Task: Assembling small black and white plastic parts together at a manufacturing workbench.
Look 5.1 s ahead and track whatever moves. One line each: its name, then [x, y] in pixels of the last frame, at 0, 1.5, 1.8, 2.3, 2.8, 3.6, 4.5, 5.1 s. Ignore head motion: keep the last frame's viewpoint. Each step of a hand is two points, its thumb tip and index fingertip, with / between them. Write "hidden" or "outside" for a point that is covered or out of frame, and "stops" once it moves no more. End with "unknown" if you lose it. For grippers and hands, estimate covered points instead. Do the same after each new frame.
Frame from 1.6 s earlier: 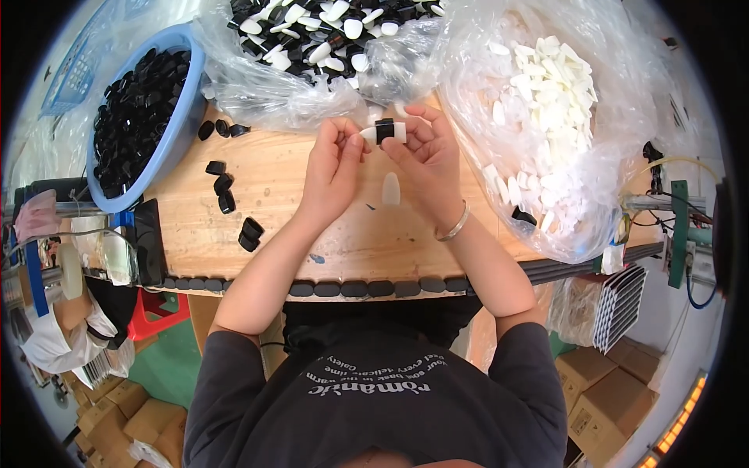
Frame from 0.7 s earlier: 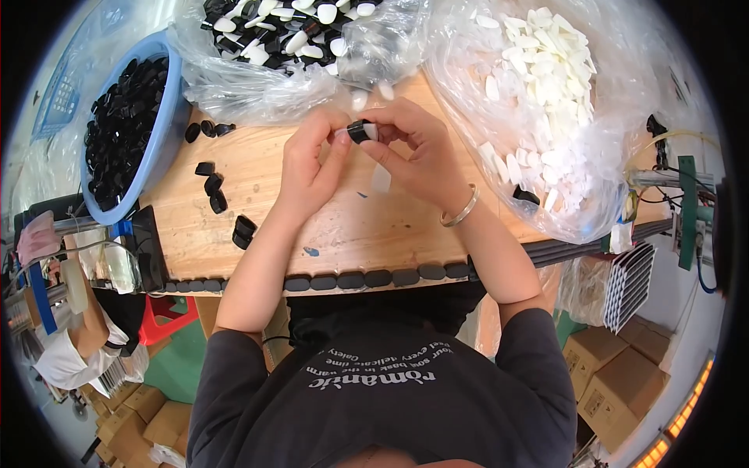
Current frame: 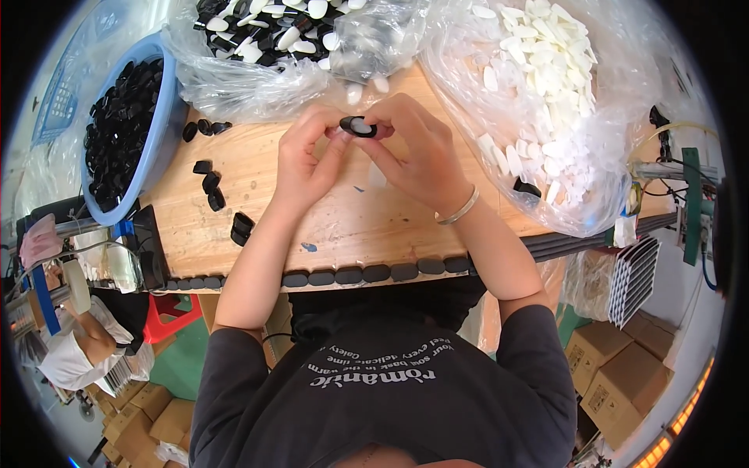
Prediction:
black oval plastic collar: [355, 126] [357, 132] [355, 133] [356, 133] [359, 128] [366, 142] [364, 131] [355, 131]
white tapered plastic tip: [356, 126] [343, 137] [340, 138] [354, 133] [359, 128] [367, 142] [366, 131] hidden
translucent plastic strip: hidden hidden hidden hidden hidden hidden [377, 118] [363, 127]
left hand: [346, 134]/[351, 124] [343, 140]/[340, 135] [339, 145]/[339, 136] [344, 142]/[351, 128] [349, 145]/[349, 112] [363, 159]/[359, 123] [371, 151]/[358, 119] [364, 149]/[349, 115]
right hand: [361, 139]/[368, 121] [362, 145]/[365, 132] [360, 145]/[362, 133] [356, 147]/[366, 128] [353, 143]/[369, 120] [548, 148]/[550, 143] [383, 116]/[393, 101] [366, 132]/[380, 134]

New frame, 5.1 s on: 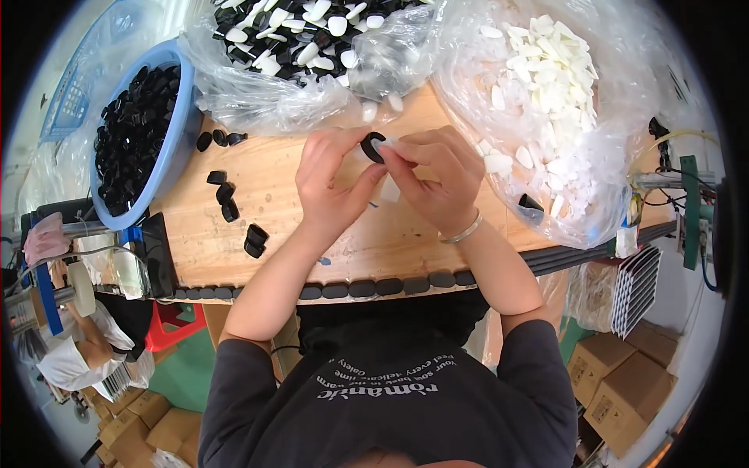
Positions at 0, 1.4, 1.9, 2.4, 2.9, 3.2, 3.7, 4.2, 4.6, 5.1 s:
black oval plastic collar: [373, 147] [381, 152] [381, 145] [373, 135] [379, 139] [379, 146] [387, 153] [390, 158] [399, 125] hidden
white tapered plastic tip: hidden hidden hidden [372, 135] [377, 139] [376, 147] [373, 161] [373, 143] [372, 129] hidden
small translucent plastic cap: hidden hidden hidden hidden [416, 123] [387, 144] hidden hidden hidden hidden
left hand: [381, 165]/[369, 132] [381, 166]/[377, 135] [378, 160]/[379, 130] [378, 152]/[370, 118] [378, 156]/[373, 120] [380, 161]/[378, 128] [384, 172]/[386, 134] [388, 175]/[391, 139] [367, 141]/[361, 124] [395, 178]/[391, 157]
right hand: [386, 149]/[400, 151] [380, 154]/[371, 141] [380, 145]/[372, 139] [494, 67]/[491, 65] [422, 111]/[422, 111] [391, 141]/[397, 143] [389, 148]/[374, 141] [391, 149]/[372, 130] [394, 136]/[383, 111] [401, 18]/outside

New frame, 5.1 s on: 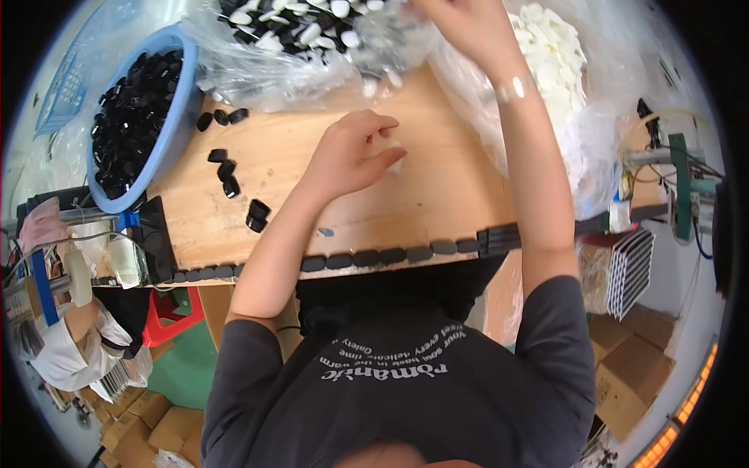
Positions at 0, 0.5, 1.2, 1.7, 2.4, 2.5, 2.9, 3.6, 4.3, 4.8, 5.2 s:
white tapered plastic tip: [394, 161] [398, 134] [402, 94] [392, 116] [387, 121] [387, 121] [392, 121] [392, 121] [370, 110] [385, 111] [378, 110]
black oval plastic collar: [259, 209] [259, 209] [262, 214] [363, 135] [366, 117] [365, 115] [373, 115] [376, 110] [381, 108] [376, 112] [374, 110]
black oval plastic collar: [255, 222] [255, 222] [259, 227] hidden hidden hidden hidden hidden [297, 167] stops
left hand: [396, 149]/[391, 129] [393, 169]/[400, 153] [278, 217]/[260, 193] [362, 152]/[359, 125] [367, 131]/[370, 106] [366, 129]/[371, 105] [367, 127]/[361, 103] [359, 120]/[363, 111] [360, 111]/[363, 113] [363, 120]/[366, 114] [368, 123]/[366, 105]
right hand: outside [531, 86]/[534, 73] [394, 101]/[391, 88] [388, 119]/[383, 104] [390, 128]/[380, 120] [390, 126]/[379, 118] [380, 133]/[371, 116] [380, 123]/[368, 109] [384, 115]/[408, 87] [379, 127]/[394, 103] [382, 124]/[387, 110]

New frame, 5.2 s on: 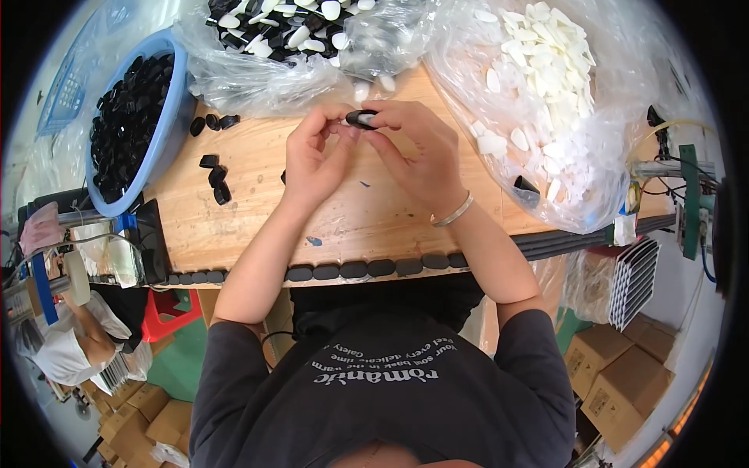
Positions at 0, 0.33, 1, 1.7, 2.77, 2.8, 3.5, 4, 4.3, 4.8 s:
white tapered plastic tip: [365, 118] [367, 117] [348, 127] [347, 132] [362, 132] [362, 132] [363, 129] [344, 133] [347, 128] [359, 123]
left hand: [357, 131]/[355, 112] [358, 132]/[354, 112] [350, 132]/[352, 124] [345, 134]/[350, 124] [351, 140]/[354, 130] [352, 140]/[354, 130] [356, 138]/[360, 130] [350, 139]/[352, 129] [350, 141]/[351, 117] [356, 137]/[348, 105]
right hand: [370, 132]/[374, 118] [372, 134]/[375, 121] [368, 143]/[372, 128] [368, 141]/[369, 128] [364, 147]/[370, 133] [365, 146]/[371, 132] [368, 141]/[368, 130] [368, 142]/[370, 130] [367, 141]/[370, 128] [359, 151]/[365, 129]

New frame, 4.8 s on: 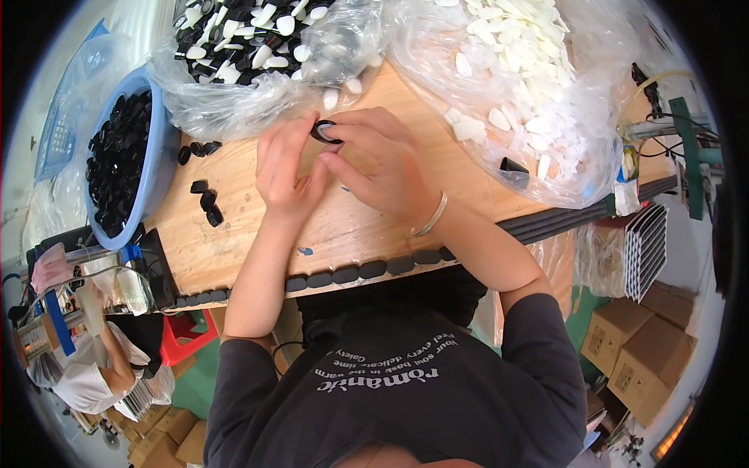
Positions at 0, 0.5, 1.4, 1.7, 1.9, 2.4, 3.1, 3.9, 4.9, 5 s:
white tapered plastic tip: [326, 131] [310, 129] [320, 138] [331, 139] [331, 138] hidden hidden [330, 137] stops
black oval plastic collar: [325, 132] [310, 129] [320, 138] [331, 139] [331, 138] [336, 137] [336, 139] stops
translucent plastic strip: hidden hidden hidden [476, 116] [356, 133] [343, 136] hidden hidden hidden hidden
left hand: [328, 145]/[312, 115] [319, 140]/[299, 111] [330, 152]/[312, 117] [339, 150]/[324, 120] stops
right hand: [330, 158]/[331, 136] [361, 128]/[357, 100] [519, 129]/[517, 125] [488, 114]/[483, 107] [380, 130]/[373, 121] [356, 133]/[353, 127] [341, 144]/[337, 106] stops

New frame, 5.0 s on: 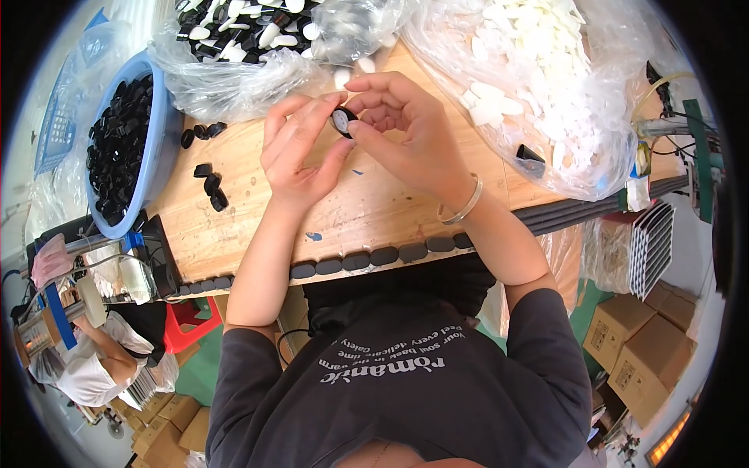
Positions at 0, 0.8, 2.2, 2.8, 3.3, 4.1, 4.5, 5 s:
white tapered plastic tip: [342, 121] [346, 122] hidden [335, 111] hidden hidden [345, 98] outside
black oval plastic collar: [344, 122] [347, 122] [351, 112] [337, 110] [337, 108] [351, 126] [372, 85] outside
left hand: [348, 135]/[339, 99] [350, 133]/[343, 100] [355, 130]/[348, 94] [345, 128]/[329, 90] [347, 122]/[332, 89] [361, 141]/[351, 101] [338, 114]/[332, 93] [328, 111]/[329, 94]
right hand: [355, 127]/[348, 89] [354, 126]/[348, 88] [349, 109]/[365, 96] [457, 33]/[454, 30] [352, 106]/[354, 103] [350, 119]/[333, 100] [370, 91]/[356, 74] outside

